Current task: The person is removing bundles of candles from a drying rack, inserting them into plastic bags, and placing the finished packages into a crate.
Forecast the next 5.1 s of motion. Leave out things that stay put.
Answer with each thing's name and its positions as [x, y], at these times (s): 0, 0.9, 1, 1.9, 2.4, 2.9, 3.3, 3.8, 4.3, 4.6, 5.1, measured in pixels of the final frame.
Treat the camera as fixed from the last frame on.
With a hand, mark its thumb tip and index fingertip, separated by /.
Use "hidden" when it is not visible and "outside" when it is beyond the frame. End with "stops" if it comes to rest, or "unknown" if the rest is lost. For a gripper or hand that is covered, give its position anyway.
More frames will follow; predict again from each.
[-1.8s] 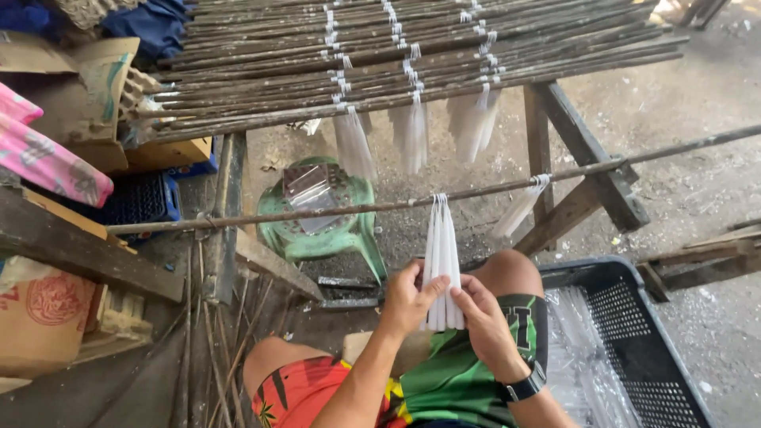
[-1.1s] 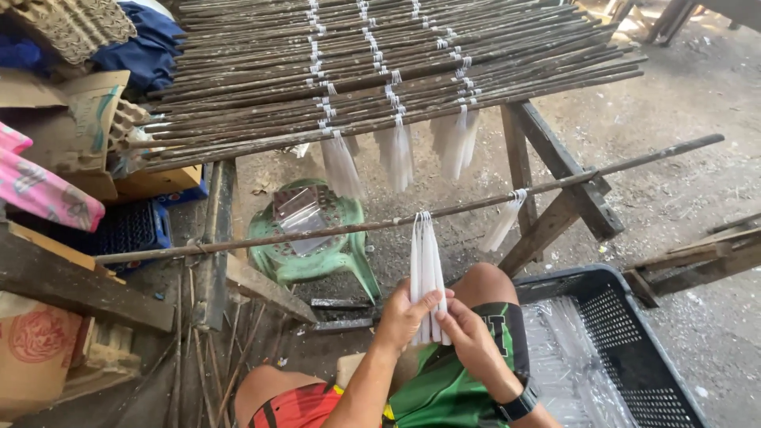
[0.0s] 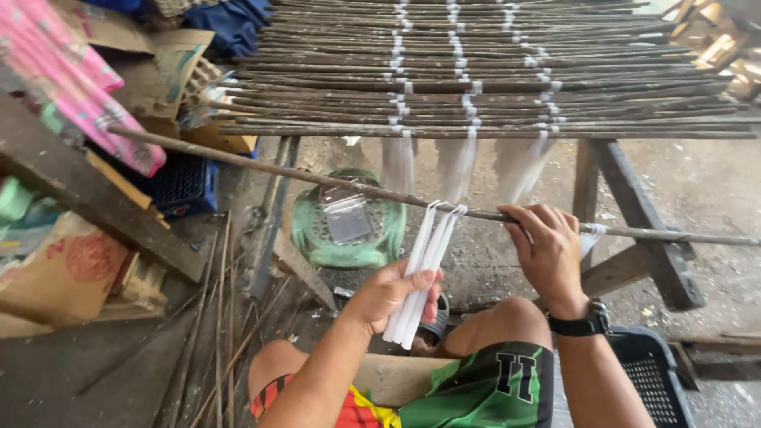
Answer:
white candle bundle: [422, 276] [330, 259] [266, 258] [353, 332] [353, 299] [361, 302] [353, 297] stops
white candle bundle: [587, 241] [600, 244] [592, 246] [549, 258] stops
long wooden rod: [440, 207] [454, 212] [447, 214] [439, 221] stops
clear plastic bag: hidden hidden hidden hidden hidden hidden [373, 235] [358, 224] [358, 215] [335, 204] [326, 189]
left hand: [437, 275]/[438, 279] [339, 252]/[346, 248] [269, 245]/[275, 237] [367, 335]/[375, 334] [363, 299]/[365, 304] [370, 295]/[372, 313] [362, 293]/[362, 298] [355, 293]/[356, 297] stops
right hand: [506, 224]/[503, 211] [516, 230]/[515, 217] [526, 233]/[523, 218] [364, 294]/[355, 286] [350, 234]/[345, 245] [375, 227]/[387, 226] [382, 219]/[382, 222] [370, 211]/[370, 213] [368, 208]/[368, 210] [346, 187]/[345, 190] [346, 173]/[345, 175]

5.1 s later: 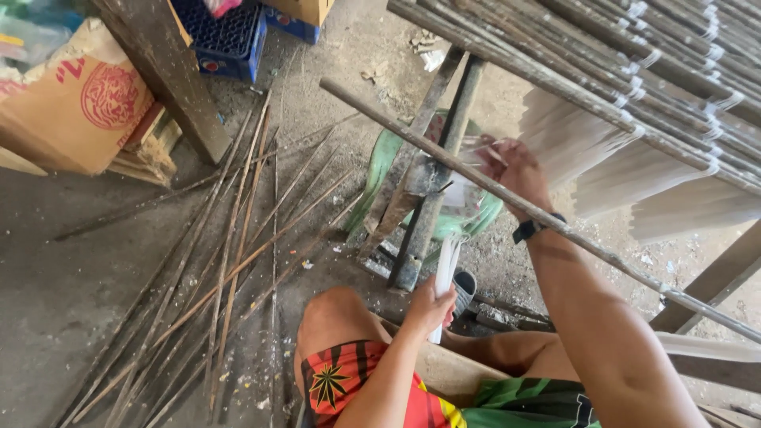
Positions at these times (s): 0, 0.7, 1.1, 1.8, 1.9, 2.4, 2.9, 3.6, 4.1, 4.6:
white candle bundle: [444, 288] [460, 315] [567, 378] [570, 390] [563, 384] outside outside [571, 390] outside outside
clear plastic bag: [470, 155] [532, 331] [589, 417] [575, 422] [571, 419] [615, 413] [589, 396] [579, 382] outside outside
left hand: [454, 293]/[452, 295] [461, 320]/[459, 313] [547, 394]/[528, 375] [548, 399]/[540, 379] [542, 391]/[535, 373] outside outside [502, 357]/[514, 368] [545, 426]/outside outside
right hand: [508, 147]/[509, 150] [540, 302]/[541, 299] [566, 382]/[549, 364] [546, 417]/[560, 384] [547, 416]/[557, 390] [595, 400]/[589, 392] [569, 425]/[557, 408] [543, 397]/[534, 392] outside/[589, 407] outside/[619, 413]

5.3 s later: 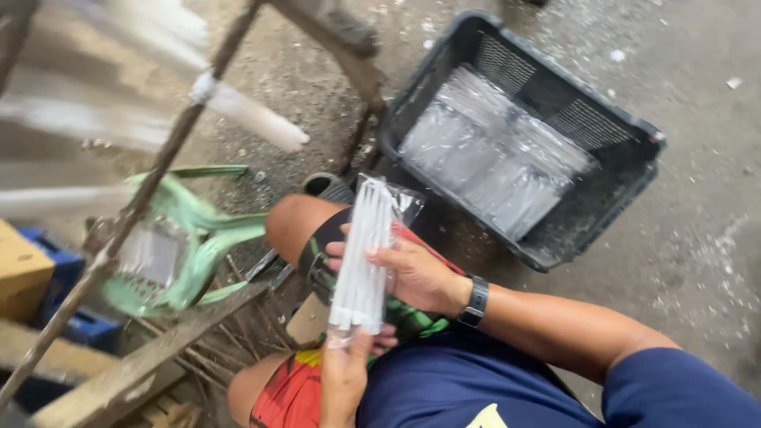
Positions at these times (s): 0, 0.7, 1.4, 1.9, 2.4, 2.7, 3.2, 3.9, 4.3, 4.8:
white candle bundle: [363, 259] [527, 182] [530, 189] [536, 185] hidden hidden hidden hidden hidden hidden
white candle bundle: [253, 117] [253, 117] [253, 117] [253, 117] [253, 117] [264, 111] [218, 275] [106, 407] outside [296, 331]
long wooden rod: [137, 208] [137, 208] [137, 208] [137, 208] [137, 208] [170, 185] [186, 177] [156, 186] [92, 149] outside
clear plastic bag: [366, 256] [531, 183] [530, 189] [536, 185] hidden hidden hidden hidden hidden hidden
left hand: [359, 323]/[378, 321] [396, 277]/[404, 269] [390, 268]/[402, 268] [383, 275]/[397, 266] [248, 243]/[222, 220] [248, 114]/[227, 93] [164, 258]/[174, 252] outside outside [248, 336]/[257, 349]
right hand: [367, 257]/[343, 230] [527, 181]/[515, 174] [547, 190]/[529, 195] [490, 158]/[483, 157] [262, 152]/[239, 140] [189, 105]/[130, 74] [190, 106]/[148, 81] [124, 202]/[108, 179] [80, 150]/[47, 134] outside

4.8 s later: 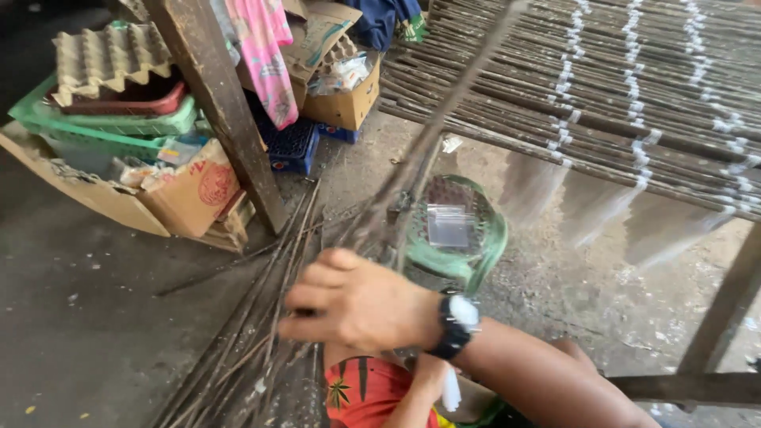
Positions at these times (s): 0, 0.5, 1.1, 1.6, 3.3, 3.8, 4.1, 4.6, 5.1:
white candle bundle: [449, 383] [450, 390] [450, 357] [453, 355] [474, 368] [472, 363] [477, 379] [488, 413] outside
long wooden rod: [416, 155] [319, 264] stops
clear plastic bag: hidden hidden [446, 214] [451, 219] [534, 411] [574, 425] outside outside outside
left hand: [453, 345]/[447, 358] [457, 347]/[452, 353] [461, 337]/[458, 340] [461, 334]/[460, 337] [519, 406]/[511, 407] [500, 366]/[496, 396] unknown
right hand: [308, 324]/[285, 324] [385, 287]/[392, 287] [466, 212]/[464, 217] [464, 213]/[463, 216] outside outside outside outside outside

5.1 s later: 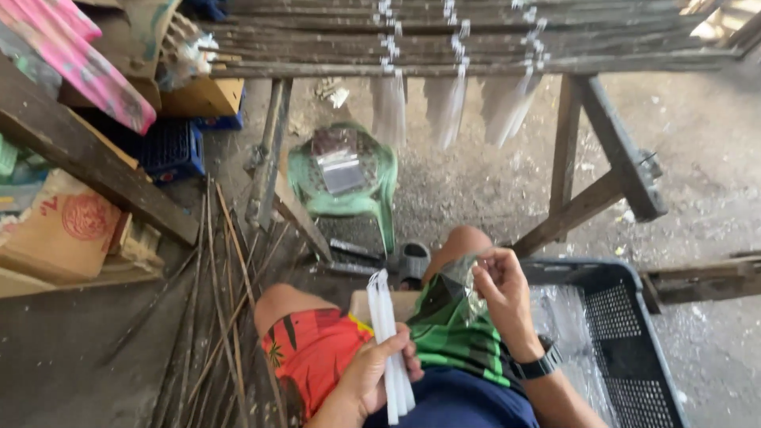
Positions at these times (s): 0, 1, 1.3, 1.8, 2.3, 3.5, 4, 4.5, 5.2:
white candle bundle: [390, 347] [373, 280] [388, 320] [382, 300] [383, 294] [508, 285] [578, 278] [627, 298] [609, 390]
clear plastic bag: [466, 285] [423, 272] [413, 263] [409, 258] [390, 267] [495, 289] [554, 283] [608, 302] [606, 391]
left hand: [410, 335]/[403, 333] [400, 309]/[396, 299] [415, 347]/[410, 338] [406, 317]/[406, 309] [405, 298]/[407, 292] [453, 317]/[452, 299] [480, 332]/[472, 322] [491, 326]/[483, 322] [471, 328]/[467, 337]
right hand: [478, 265]/[481, 258] [444, 265]/[444, 259] [427, 259]/[420, 255] [396, 286]/[384, 282] [390, 288]/[382, 286] [485, 288]/[470, 272] [517, 293]/[507, 275] [568, 309]/[542, 293] [579, 395]/[577, 386]

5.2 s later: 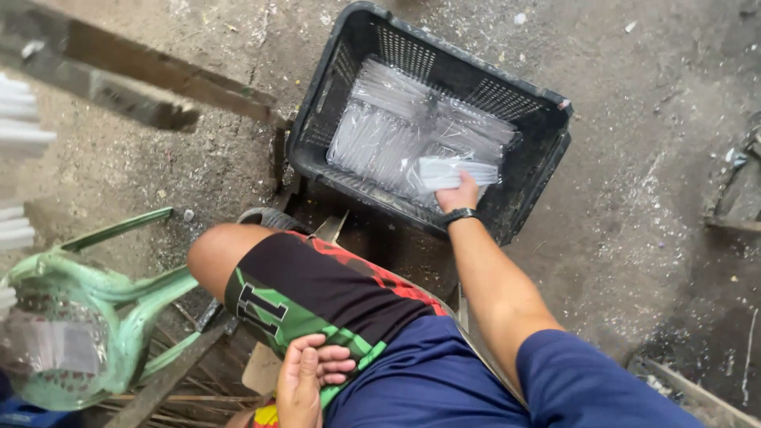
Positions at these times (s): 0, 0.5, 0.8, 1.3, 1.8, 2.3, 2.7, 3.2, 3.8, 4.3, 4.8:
white candle bundle: outside outside outside outside outside [127, 380] [135, 360] outside outside [232, 404] [229, 336]
white candle bundle: outside outside outside outside outside [209, 252] [49, 230] [151, 223] [211, 209] [184, 135] [184, 135]
white candle bundle: outside outside outside outside outside [165, 207] [26, 170] [117, 226] [71, 234] [53, 270] [53, 270]
long wooden rod: hidden hidden hidden outside outside [17, 340] [39, 280] outside [86, 219] [131, 223] [131, 223]
left hand: [308, 350]/[322, 342] [301, 337]/[319, 343] [301, 336]/[321, 343] [272, 377]/[307, 348] [245, 372]/[262, 354] outside outside outside outside outside [171, 398]/[182, 382]
right hand: [457, 168]/[451, 157] [493, 159]/[472, 163] [459, 175]/[447, 177] [27, 390]/[33, 377] outside outside outside outside outside outside [31, 404]/[42, 405]

